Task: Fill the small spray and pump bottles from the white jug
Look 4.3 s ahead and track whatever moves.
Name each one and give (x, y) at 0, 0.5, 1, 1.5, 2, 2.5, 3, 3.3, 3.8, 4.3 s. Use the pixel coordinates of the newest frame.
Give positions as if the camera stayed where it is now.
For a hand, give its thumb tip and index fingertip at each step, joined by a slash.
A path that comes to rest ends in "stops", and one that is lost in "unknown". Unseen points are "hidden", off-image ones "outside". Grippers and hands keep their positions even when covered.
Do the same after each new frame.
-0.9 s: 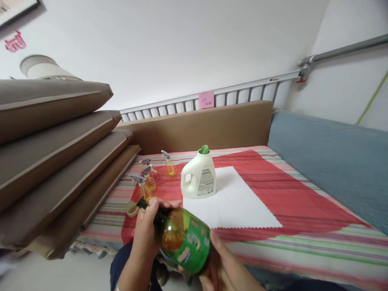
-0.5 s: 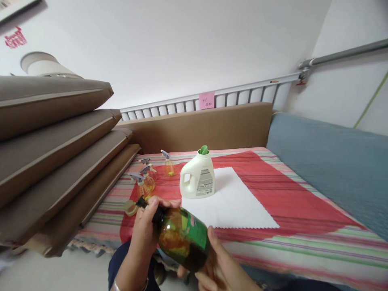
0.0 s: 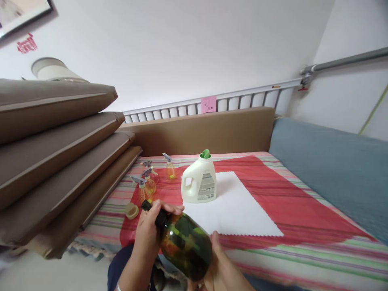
green pump bottle: (184, 242) (185, 247) (186, 249) (188, 252) (192, 257) (190, 262) (177, 259) (176, 240) (181, 233) (183, 228)
left hand: (162, 201)/(170, 210) (163, 202)/(174, 214) (165, 202)/(173, 213) (171, 205)/(180, 216) (177, 209)/(188, 225) (179, 218)/(191, 235) (166, 230)/(179, 248) (155, 229)/(164, 203) (160, 214)/(164, 203) (162, 210)/(167, 200)
right hand: (209, 230)/(178, 254) (207, 231)/(181, 248) (206, 233)/(178, 260) (211, 242)/(186, 250) (208, 233)/(180, 246) (208, 235)/(181, 241) (193, 233)/(173, 241) (189, 222)/(165, 244) (196, 221)/(175, 234) (204, 214)/(177, 229)

